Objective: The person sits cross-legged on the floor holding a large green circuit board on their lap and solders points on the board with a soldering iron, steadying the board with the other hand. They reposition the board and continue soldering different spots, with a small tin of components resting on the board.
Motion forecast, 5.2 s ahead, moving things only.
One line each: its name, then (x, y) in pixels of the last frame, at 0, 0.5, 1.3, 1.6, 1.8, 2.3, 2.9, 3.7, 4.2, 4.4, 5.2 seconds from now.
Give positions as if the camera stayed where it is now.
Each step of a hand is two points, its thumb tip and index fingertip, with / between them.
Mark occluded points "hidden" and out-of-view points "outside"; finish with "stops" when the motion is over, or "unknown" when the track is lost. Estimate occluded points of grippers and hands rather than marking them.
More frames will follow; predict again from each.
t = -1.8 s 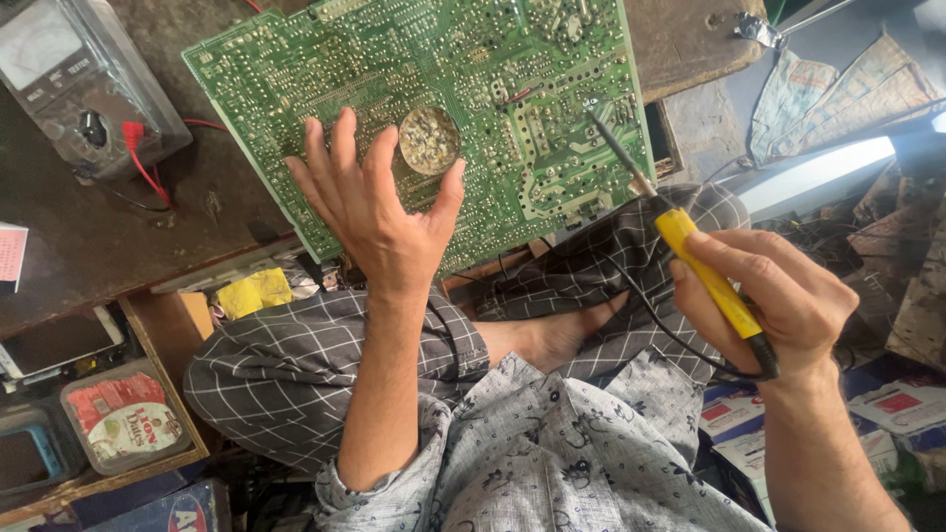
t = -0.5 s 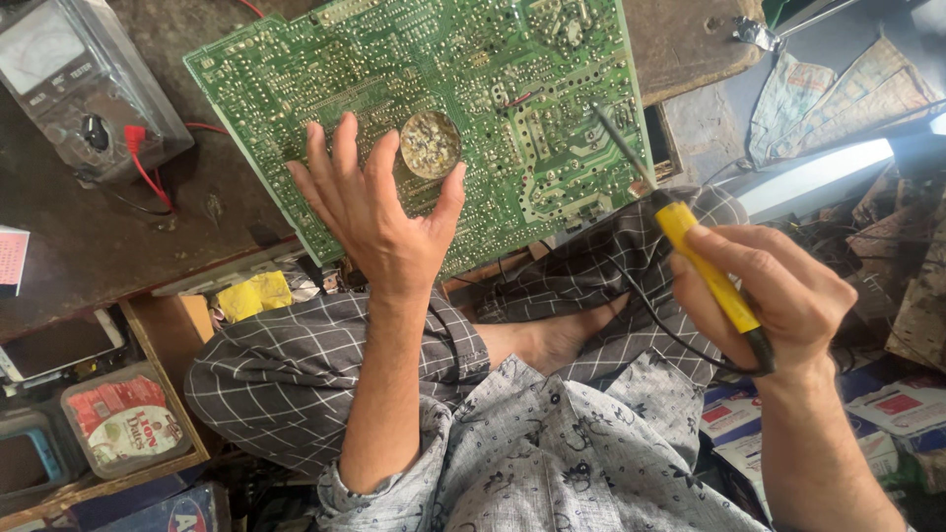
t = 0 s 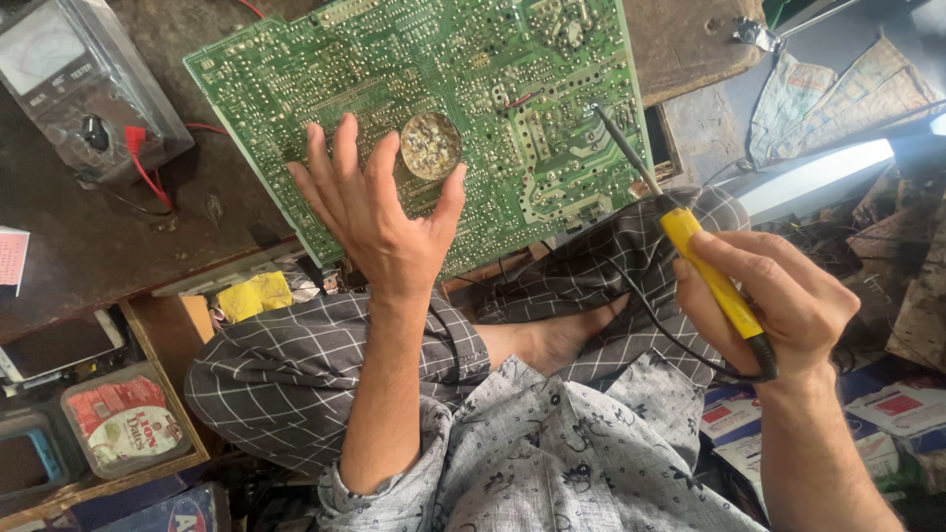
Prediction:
yellow soldering iron: (687, 236) (685, 238) (681, 236) (679, 235) (678, 243) (683, 238) (680, 238) (677, 240) (685, 237) (684, 236) (686, 270)
right hand: (690, 262)/(701, 244) (680, 259)/(693, 235) (682, 261)/(694, 236) (681, 263)/(693, 239) (676, 265)/(689, 241) (678, 261)/(691, 237) (680, 262)/(692, 237) (670, 261)/(683, 237) (682, 256)/(693, 235) (685, 264)/(698, 243) (688, 288)/(701, 268)

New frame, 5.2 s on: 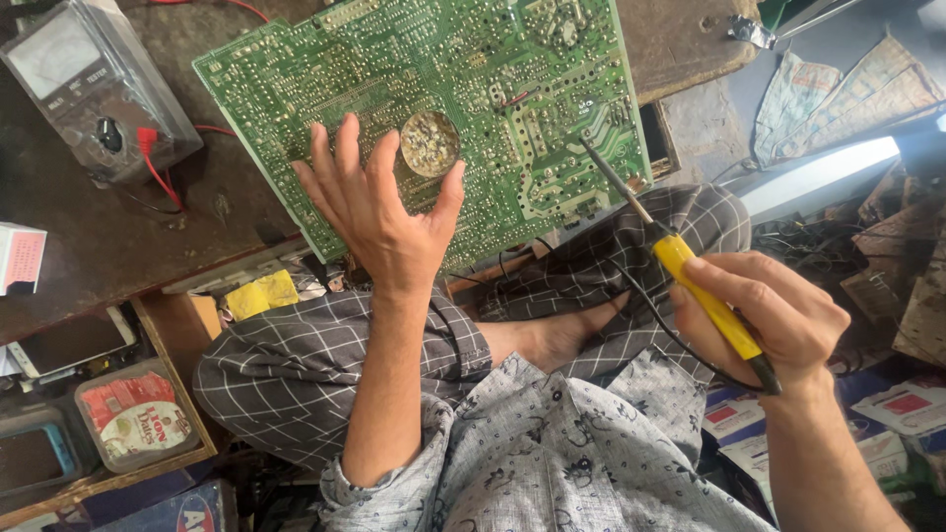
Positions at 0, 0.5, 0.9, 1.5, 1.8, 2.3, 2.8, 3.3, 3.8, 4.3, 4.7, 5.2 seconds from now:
yellow soldering iron: (681, 262) (667, 252) (653, 258) (647, 262) (648, 262) (661, 260) (659, 256) (645, 263) (646, 277) (675, 258) (646, 232) (648, 221)
small round metal tin: (429, 143) (430, 143) (419, 150) (416, 154) (417, 155) (424, 150) (423, 148) (409, 159) (395, 159) (407, 153) (388, 144) (401, 132)
left hand: (459, 162)/(396, 134) (457, 161)/(394, 133) (450, 166)/(386, 140) (445, 168)/(383, 144) (447, 169)/(384, 145) (454, 166)/(390, 142) (451, 165)/(388, 142) (442, 173)/(378, 147) (426, 179)/(365, 154) (439, 172)/(380, 152) (423, 160)/(362, 130) (432, 146)/(366, 120)
right hand: (683, 280)/(696, 260) (667, 269)/(677, 249) (649, 286)/(659, 258) (642, 290)/(655, 263) (643, 290)/(654, 263) (659, 277)/(670, 254) (660, 275)/(668, 253) (636, 290)/(649, 263) (626, 302)/(646, 273) (667, 295)/(678, 261) (656, 278)/(653, 238) (654, 241)/(664, 215)

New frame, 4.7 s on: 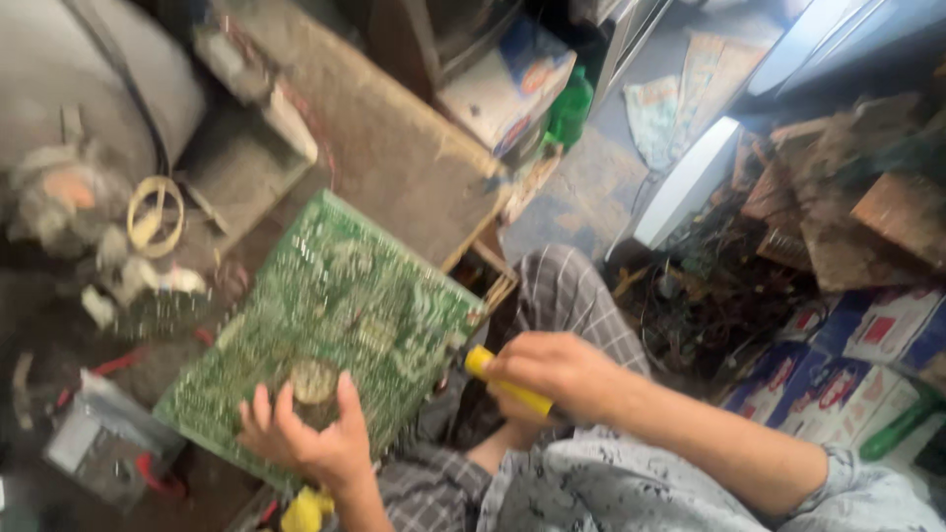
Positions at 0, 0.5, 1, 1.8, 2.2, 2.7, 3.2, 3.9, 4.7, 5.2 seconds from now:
yellow soldering iron: (485, 366) (489, 353) (498, 333) (496, 345) (496, 347) (494, 349) (497, 350) (494, 354) (477, 367) (473, 370)
small round metal tin: (312, 381) (319, 366) stops
right hand: (513, 392)/(488, 371) (501, 364)/(493, 347) (511, 349)/(506, 332) (510, 358)/(503, 344) (510, 361)/(504, 344) (509, 362)/(505, 346) (513, 363)/(507, 348) (510, 363)/(508, 348) (492, 381)/(479, 366) (488, 385)/(475, 370)

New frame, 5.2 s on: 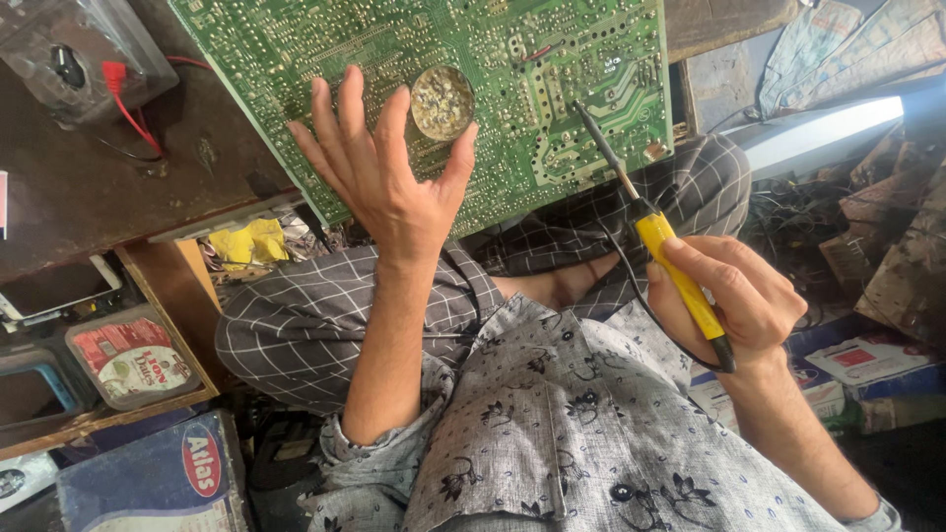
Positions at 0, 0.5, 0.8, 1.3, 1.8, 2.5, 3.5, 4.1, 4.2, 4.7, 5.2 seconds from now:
yellow soldering iron: (658, 235) (659, 234) (657, 235) (659, 234) (666, 235) (661, 236) (713, 201) (707, 202) stops
small round metal tin: (440, 102) (443, 101) (445, 100) (510, 92) (508, 91) hidden (510, 91) stops
right hand: (657, 260)/(670, 239) (658, 260)/(674, 239) (658, 261)/(673, 240) (660, 259)/(676, 238) (666, 260)/(683, 239) (662, 260)/(679, 241) (715, 228)/(734, 204) (706, 228)/(721, 208) stops

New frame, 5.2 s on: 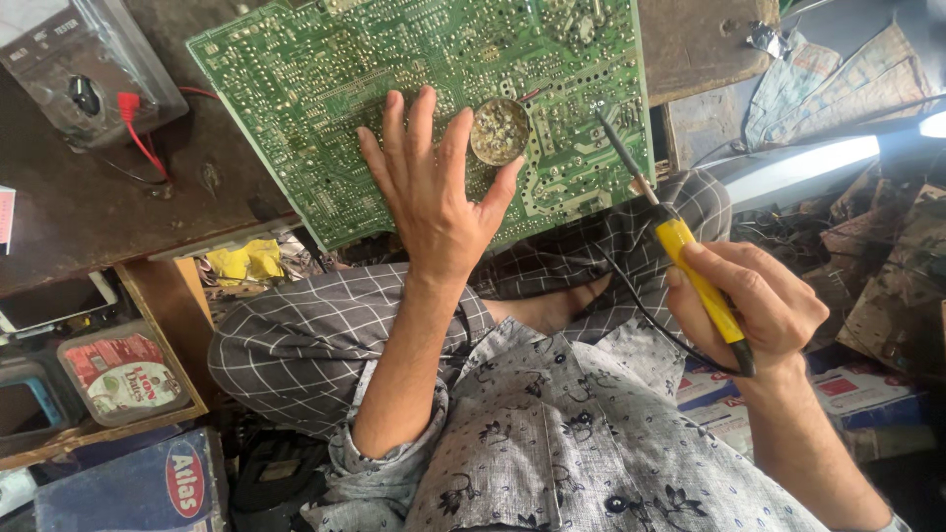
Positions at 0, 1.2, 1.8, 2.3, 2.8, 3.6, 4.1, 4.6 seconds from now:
yellow soldering iron: (678, 241) (675, 244) (672, 241) (671, 240) (677, 239) (675, 243) (679, 238) (820, 234)
right hand: (679, 262)/(693, 243) (674, 268)/(685, 245) (672, 266)/(688, 243) (672, 263)/(686, 243) (675, 264)/(690, 244) (675, 265)/(689, 245) (678, 270)/(694, 250) (815, 268)/(839, 247)

